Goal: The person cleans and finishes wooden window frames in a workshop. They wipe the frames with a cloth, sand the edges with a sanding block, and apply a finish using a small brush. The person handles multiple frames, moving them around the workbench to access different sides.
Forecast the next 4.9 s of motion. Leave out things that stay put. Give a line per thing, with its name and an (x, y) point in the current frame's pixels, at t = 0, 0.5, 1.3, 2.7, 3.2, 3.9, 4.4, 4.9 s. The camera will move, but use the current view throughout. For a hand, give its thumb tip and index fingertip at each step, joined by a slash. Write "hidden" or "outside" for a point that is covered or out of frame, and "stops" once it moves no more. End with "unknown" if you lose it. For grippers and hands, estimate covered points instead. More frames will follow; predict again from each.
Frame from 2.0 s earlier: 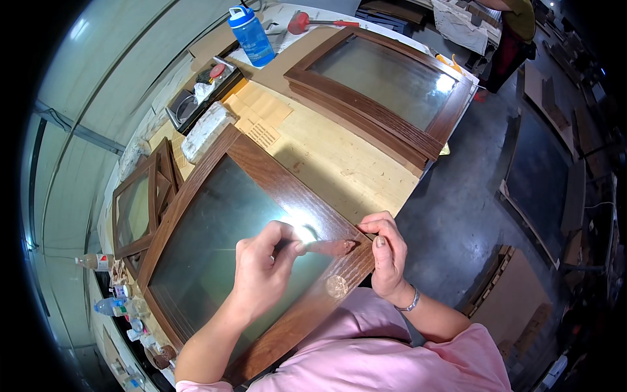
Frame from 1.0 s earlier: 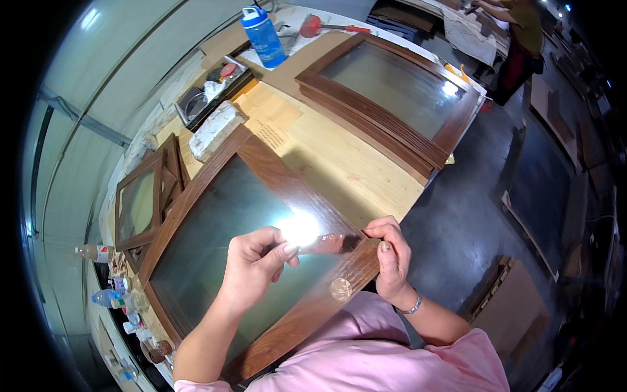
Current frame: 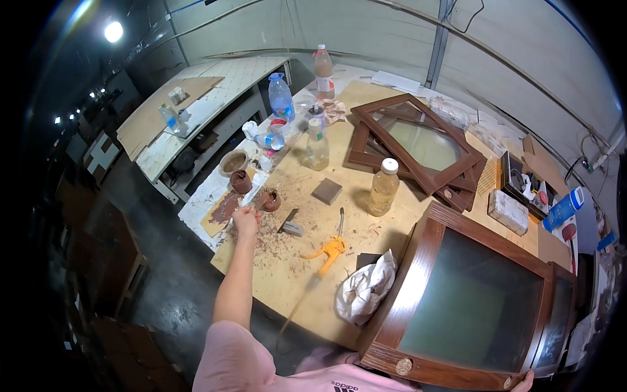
small putty knife with brown filler: (259, 204) (257, 209) (252, 207) (252, 208) (253, 207) (250, 206) (307, 193) (282, 195)
left hand: (253, 208)/(256, 210) (249, 212)/(251, 214) (243, 206)/(243, 207) (242, 206)/(241, 208) (245, 205)/(245, 206) (241, 204)/(241, 205) (288, 192)/(295, 192) (266, 203)/(273, 204)

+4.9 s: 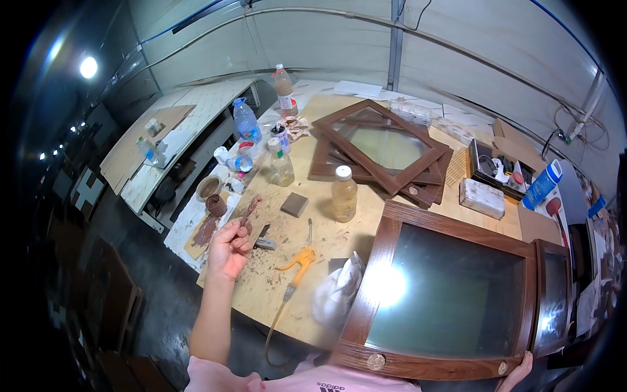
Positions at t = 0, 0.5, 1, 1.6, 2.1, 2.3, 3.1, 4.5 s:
small putty knife with brown filler: (248, 212) (230, 227) (235, 235) (235, 242) (234, 239) (243, 234) (502, 339) (506, 344)
large brown wooden frame with glass pane: (453, 294) (455, 291) (458, 292) (458, 291) (457, 291) (454, 294) (464, 301) (497, 311)
left hand: (235, 221)/(241, 221) (222, 230)/(226, 231) (228, 235)/(232, 237) (228, 242)/(232, 244) (228, 242)/(231, 244) (238, 242)/(242, 245) (507, 324)/(498, 326) (513, 329)/(504, 329)
right hand: (527, 352)/(522, 350) (530, 352)/(523, 353) (531, 353)/(525, 354) (532, 352)/(525, 354) (531, 353)/(524, 354) (531, 352)/(524, 354) (514, 354)/(508, 353) (514, 356)/(511, 353)

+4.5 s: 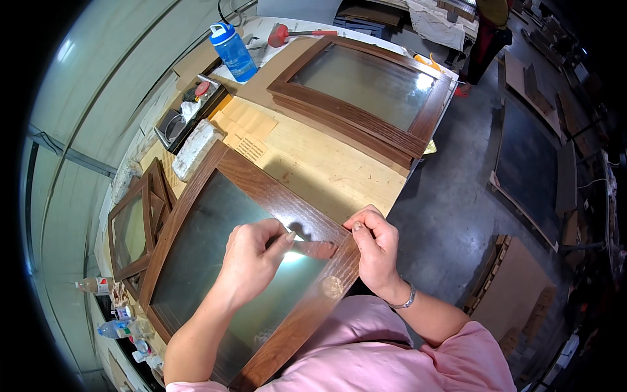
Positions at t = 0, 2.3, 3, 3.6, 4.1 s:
small putty knife with brown filler: (311, 249) (314, 253) (316, 260) stops
left hand: (290, 235)/(283, 248) (294, 262)/(292, 275) (288, 272)/(291, 263) (291, 274)/(296, 259) (290, 275)/(296, 260)

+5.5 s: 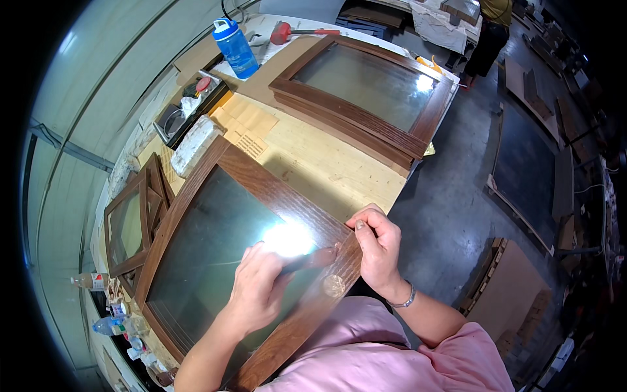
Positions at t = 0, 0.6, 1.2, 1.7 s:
small putty knife with brown filler: (312, 260) (311, 259) (316, 250) (313, 247)
left hand: (286, 273)/(295, 257) (285, 272)/(295, 256) (287, 263)/(289, 258) (289, 253)/(293, 263)

